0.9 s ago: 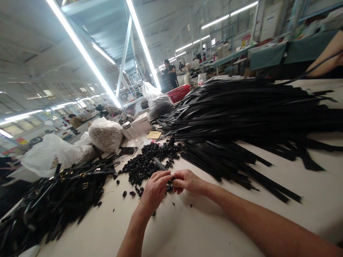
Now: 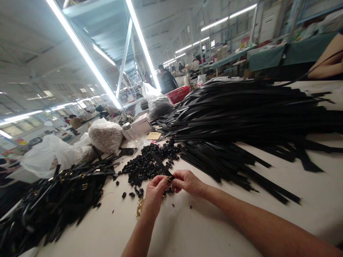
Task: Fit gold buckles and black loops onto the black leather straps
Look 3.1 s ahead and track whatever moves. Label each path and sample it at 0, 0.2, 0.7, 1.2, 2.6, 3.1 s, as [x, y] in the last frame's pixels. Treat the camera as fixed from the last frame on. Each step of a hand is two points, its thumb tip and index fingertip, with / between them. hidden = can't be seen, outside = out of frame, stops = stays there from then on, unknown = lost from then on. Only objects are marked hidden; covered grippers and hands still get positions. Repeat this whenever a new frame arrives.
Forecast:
left hand: [168, 178]/[168, 179] [168, 180]/[168, 180] [168, 181]/[167, 179] [167, 179]/[165, 178] [119, 191]/[118, 189] [130, 197]/[131, 196]

